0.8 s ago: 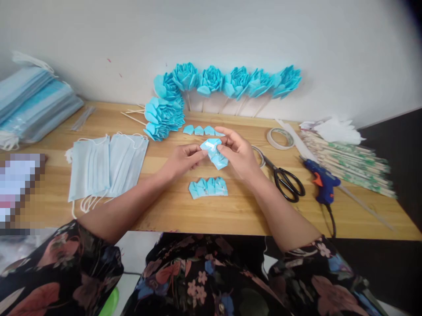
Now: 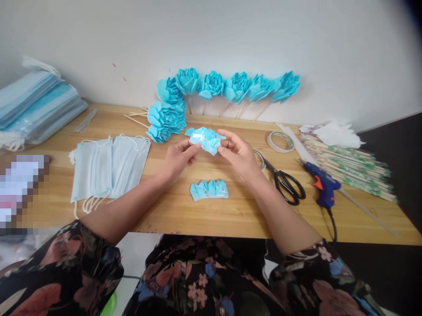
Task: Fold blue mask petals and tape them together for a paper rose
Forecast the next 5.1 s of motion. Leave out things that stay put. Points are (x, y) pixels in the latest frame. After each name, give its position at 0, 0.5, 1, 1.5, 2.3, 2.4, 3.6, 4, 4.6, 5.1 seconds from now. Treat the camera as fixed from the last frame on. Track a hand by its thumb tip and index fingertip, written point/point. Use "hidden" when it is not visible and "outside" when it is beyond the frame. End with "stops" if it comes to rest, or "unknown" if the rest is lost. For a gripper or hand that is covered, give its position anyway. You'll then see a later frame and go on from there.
blue petal strip with white tape: (206, 140) (203, 143) (207, 157) stops
blue folded petal strip: (209, 190) (209, 190) (209, 190) (209, 190) (207, 191) (205, 192) (201, 204) stops
thin white tape roll: (258, 160) (258, 160) (258, 160) (258, 160) (258, 160) (258, 160) (254, 160) (278, 146) (274, 159) (265, 159)
black scissors: (284, 183) (284, 183) (284, 183) (284, 183) (284, 183) (284, 183) (287, 178) (342, 215) (331, 212) (322, 208)
left hand: (203, 144)/(195, 156) (207, 152)/(198, 160) (186, 137)/(185, 129) (197, 153)/(201, 156) (202, 160)/(211, 163) (202, 160)/(211, 163) (248, 168)/(247, 172) (272, 152)/(266, 155) (271, 161)/(260, 169) (260, 168)/(256, 169)
right hand: (217, 147)/(216, 131) (215, 150)/(213, 134) (217, 154)/(212, 137) (227, 148)/(227, 156) (221, 183)/(215, 172) (221, 185)/(214, 173) (289, 181)/(287, 169) (343, 206)/(298, 189) (351, 210)/(278, 198) (319, 205)/(268, 198)

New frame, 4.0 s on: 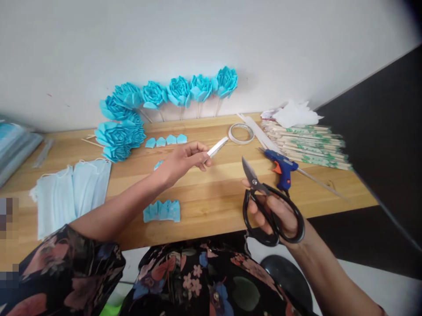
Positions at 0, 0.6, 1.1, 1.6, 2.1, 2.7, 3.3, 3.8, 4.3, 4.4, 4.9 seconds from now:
thin white tape roll: (217, 147) (212, 162) (209, 161) (213, 167) (214, 165) (212, 168) stops
black scissors: (267, 205) (250, 206) (246, 203) (241, 203) (241, 200) (244, 200) (239, 169) (226, 165) stops
small white tape piece: hidden hidden hidden hidden hidden (215, 171) (207, 175) (208, 170) (183, 164) (182, 166) (176, 169)
left hand: (210, 155)/(209, 158) (203, 167)/(204, 173) (202, 172)/(201, 173) (206, 177)/(204, 180) (206, 177)/(205, 178) (212, 167)/(213, 172) (208, 180)/(203, 185) (173, 190)/(180, 192) (166, 178)/(171, 178) stops
right hand: (266, 196)/(241, 183) (261, 203)/(220, 198) (242, 200)/(213, 199) (235, 202)/(209, 200) (234, 195)/(211, 195) (231, 198)/(216, 189) (238, 171)/(231, 164) (207, 173)/(208, 177) (183, 164)/(186, 167) (183, 164)/(186, 168) (177, 167)/(179, 170)

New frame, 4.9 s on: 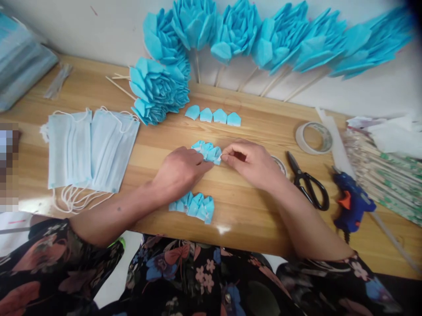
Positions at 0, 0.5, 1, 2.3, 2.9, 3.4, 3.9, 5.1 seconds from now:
blue petal strip with white tape: (207, 152) (207, 152) (207, 152) (211, 158) (218, 129) (221, 131) (219, 137) (206, 137)
left hand: (206, 166)/(207, 167) (207, 164)/(210, 167) (211, 163)/(210, 164) (193, 138)/(202, 136) (236, 160)/(219, 161) (234, 152)/(216, 160) (231, 161)/(216, 165) (222, 157)/(207, 163)
right hand: (222, 156)/(223, 162) (223, 157)/(223, 163) (222, 156)/(223, 163) (225, 156)/(223, 134) (233, 141)/(240, 112) (243, 144)/(240, 120) (236, 149)/(237, 120) (229, 153)/(222, 157)

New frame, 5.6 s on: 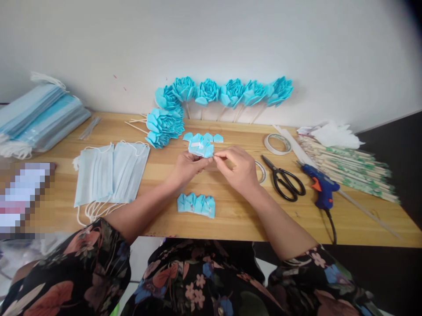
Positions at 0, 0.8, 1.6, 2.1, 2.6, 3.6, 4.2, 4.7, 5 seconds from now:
right hand: (217, 156)/(214, 161) (218, 154)/(218, 140) (219, 157)/(217, 140) (221, 154)/(220, 137) (221, 153)/(220, 139) (217, 156)/(212, 158) stops

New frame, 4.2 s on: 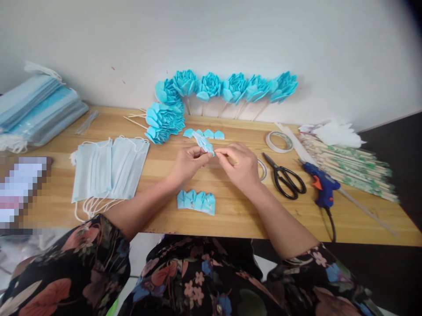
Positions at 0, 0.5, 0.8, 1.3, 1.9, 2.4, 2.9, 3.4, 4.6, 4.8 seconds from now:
blue petal strip with white tape: (204, 143) (204, 143) (204, 143) (206, 144) (198, 134) (219, 154) (221, 153) (219, 156) (217, 145) (217, 145)
small white tape piece: hidden hidden hidden (218, 150) (204, 184) stops
left hand: (215, 154)/(206, 161) (215, 154)/(205, 163) (215, 154)/(205, 162) (216, 155)/(206, 162) (211, 146)/(201, 156) (226, 169)/(212, 175) (208, 142)/(209, 152) (211, 146)/(206, 153) (211, 150)/(206, 155) (213, 149)/(209, 156)
right hand: (218, 152)/(213, 156) (218, 152)/(214, 156) (218, 153)/(213, 156) (221, 151)/(218, 155) (218, 154)/(218, 152) (226, 149)/(224, 131) (226, 148)/(226, 132) (223, 151)/(221, 136) (226, 149)/(221, 144) (219, 151)/(217, 155)

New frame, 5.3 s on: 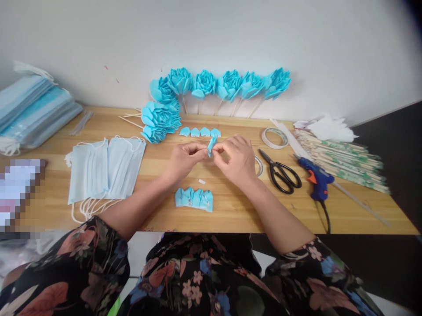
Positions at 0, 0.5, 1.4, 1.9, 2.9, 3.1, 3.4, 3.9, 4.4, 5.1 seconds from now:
blue petal strip with white tape: (212, 144) (212, 144) (211, 143) (211, 145) (219, 156) (222, 154) (220, 151) (218, 154) (218, 151) (217, 149)
left hand: (211, 151)/(210, 154) (209, 152)/(208, 156) (207, 149)/(205, 154) (208, 150)/(207, 154) (210, 152)/(206, 159) (204, 143)/(206, 142) (211, 146)/(207, 152) (210, 150)/(212, 156) (209, 148)/(208, 152) (210, 148)/(207, 149)
right hand: (215, 150)/(214, 154) (214, 151)/(214, 155) (215, 149)/(213, 153) (217, 150)/(214, 154) (219, 155)/(209, 140) (219, 152)/(212, 135) (217, 146)/(213, 133) (217, 147)/(212, 134) (217, 148)/(213, 133) (218, 147)/(216, 132)

